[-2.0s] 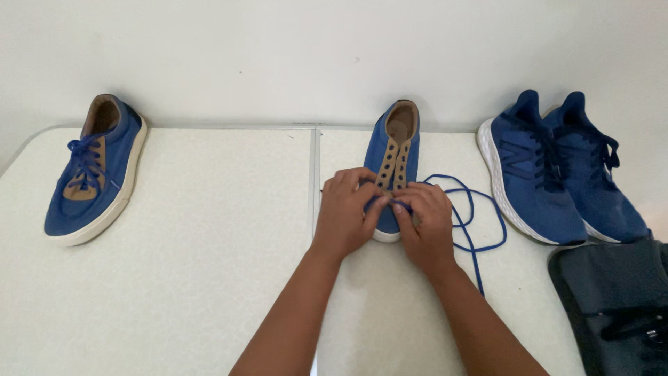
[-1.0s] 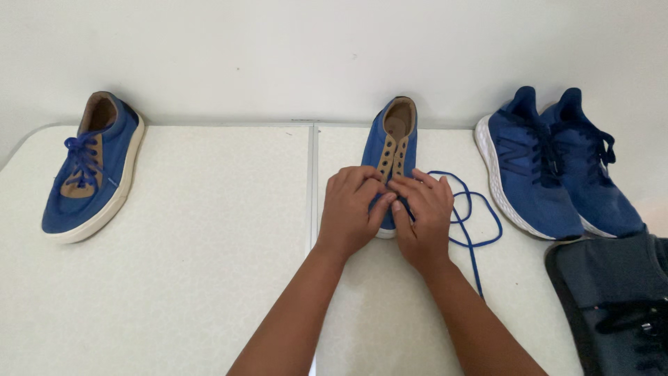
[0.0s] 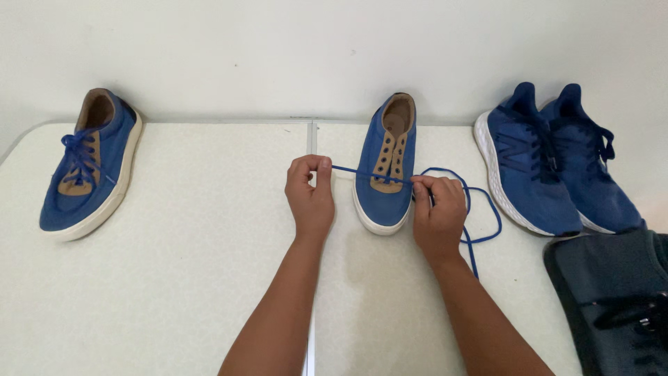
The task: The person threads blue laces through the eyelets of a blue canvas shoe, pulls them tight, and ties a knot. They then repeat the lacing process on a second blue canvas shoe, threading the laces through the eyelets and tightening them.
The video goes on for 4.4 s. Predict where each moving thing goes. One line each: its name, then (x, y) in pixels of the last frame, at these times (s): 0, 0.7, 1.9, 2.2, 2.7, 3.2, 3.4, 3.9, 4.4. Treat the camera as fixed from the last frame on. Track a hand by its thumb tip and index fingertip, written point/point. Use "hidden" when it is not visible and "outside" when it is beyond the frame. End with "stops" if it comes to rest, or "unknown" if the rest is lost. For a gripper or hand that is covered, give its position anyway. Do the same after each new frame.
loose blue shoelace: (451, 193) (428, 180) (458, 212) (453, 202) (416, 181) (405, 182) (393, 180) (389, 188) (390, 205)
left hand: (326, 160)/(328, 166) (276, 154)/(289, 162) (402, 204)/(399, 199) (377, 185)/(370, 185) (290, 156)/(289, 162) (246, 161)/(243, 167) (218, 164)/(218, 171) (350, 188)/(342, 168) (372, 210)/(371, 206)
right hand: (417, 182)/(415, 181) (438, 179)/(435, 176) (418, 194)/(421, 183) (418, 191)/(423, 180) (419, 184)/(424, 173) (422, 185)/(423, 177) (433, 181)/(434, 177) (411, 194)/(411, 183) (388, 205)/(389, 189)

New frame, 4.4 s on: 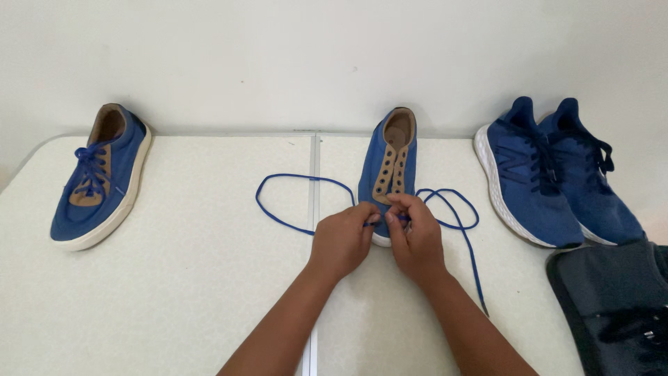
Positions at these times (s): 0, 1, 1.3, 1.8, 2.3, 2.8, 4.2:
loose blue shoelace: (391, 215) (380, 199) (384, 203) (383, 187) (396, 181) (396, 178) (475, 228)
left hand: (374, 219)/(373, 215) (338, 196)/(330, 200) (332, 193)/(320, 181) (305, 184)/(309, 180) (315, 183)/(318, 177) (277, 176)/(281, 171) (403, 237)/(380, 190)
right hand: (389, 215)/(391, 199) (435, 197)/(432, 191) (458, 199)/(455, 191) (433, 197)/(437, 195) (389, 213)/(392, 183) (440, 187)/(438, 186) outside

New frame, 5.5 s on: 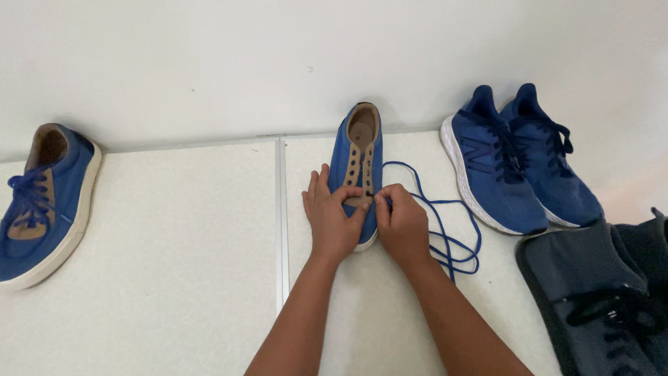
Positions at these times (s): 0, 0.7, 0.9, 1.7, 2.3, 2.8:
left hand: (368, 205)/(361, 195) (354, 202)/(362, 191) (356, 201)/(359, 192) (360, 198)/(362, 187) (355, 191)/(355, 188) (360, 197)/(361, 191)

